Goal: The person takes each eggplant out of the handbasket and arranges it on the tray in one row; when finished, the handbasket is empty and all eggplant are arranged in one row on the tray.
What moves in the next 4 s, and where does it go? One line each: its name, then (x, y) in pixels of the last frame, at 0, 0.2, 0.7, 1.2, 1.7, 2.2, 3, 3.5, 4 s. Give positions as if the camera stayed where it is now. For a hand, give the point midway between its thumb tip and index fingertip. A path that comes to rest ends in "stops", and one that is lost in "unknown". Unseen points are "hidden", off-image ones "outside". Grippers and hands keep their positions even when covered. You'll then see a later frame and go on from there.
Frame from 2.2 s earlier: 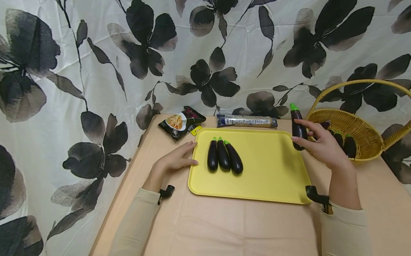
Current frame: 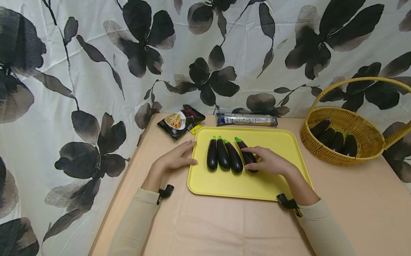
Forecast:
right hand: (243, 159) (243, 160) (242, 160) (241, 159) (241, 159) (244, 151) (282, 128) (311, 122) (330, 123)

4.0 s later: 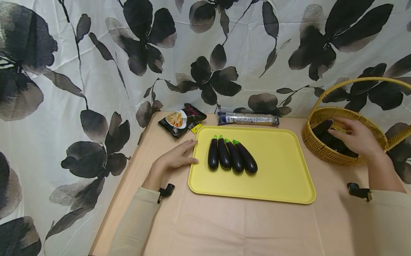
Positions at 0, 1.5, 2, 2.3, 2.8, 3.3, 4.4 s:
dark purple eggplant: (351, 151) hidden hidden hidden (359, 128) (339, 125) (297, 129)

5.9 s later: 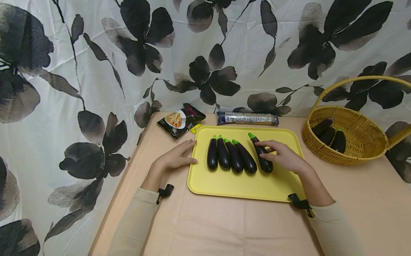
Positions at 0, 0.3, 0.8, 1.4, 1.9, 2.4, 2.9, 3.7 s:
right hand: (258, 150) (255, 153) (255, 155) (254, 155) (253, 156) (258, 150) (265, 138) (310, 123)

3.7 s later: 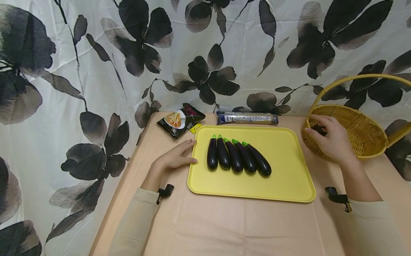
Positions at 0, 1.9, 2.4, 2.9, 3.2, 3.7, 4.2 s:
dark purple eggplant: hidden hidden hidden (340, 138) (343, 133) (344, 124) (333, 123)

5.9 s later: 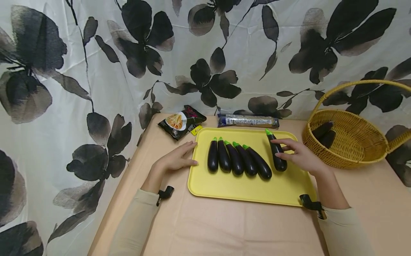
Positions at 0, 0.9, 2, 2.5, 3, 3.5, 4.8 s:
dark purple eggplant: (277, 152) (273, 159) (271, 163) stops
right hand: (274, 148) (268, 155) (265, 157) (273, 146) (300, 128) (324, 122) (330, 134)

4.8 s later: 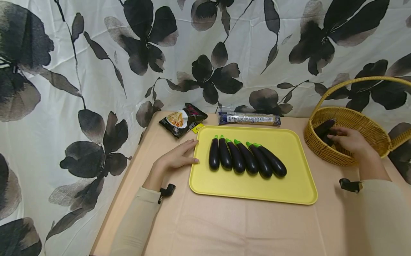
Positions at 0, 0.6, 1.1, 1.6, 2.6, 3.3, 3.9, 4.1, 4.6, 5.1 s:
dark purple eggplant: (328, 138) (329, 138) (329, 137) (330, 136) (345, 119) (328, 124) (300, 135) (294, 141) (288, 151) (286, 156)
right hand: (332, 132) (332, 133) (330, 133) (331, 132) (342, 115) (328, 123) (299, 135) (292, 140) (284, 150) (281, 155)

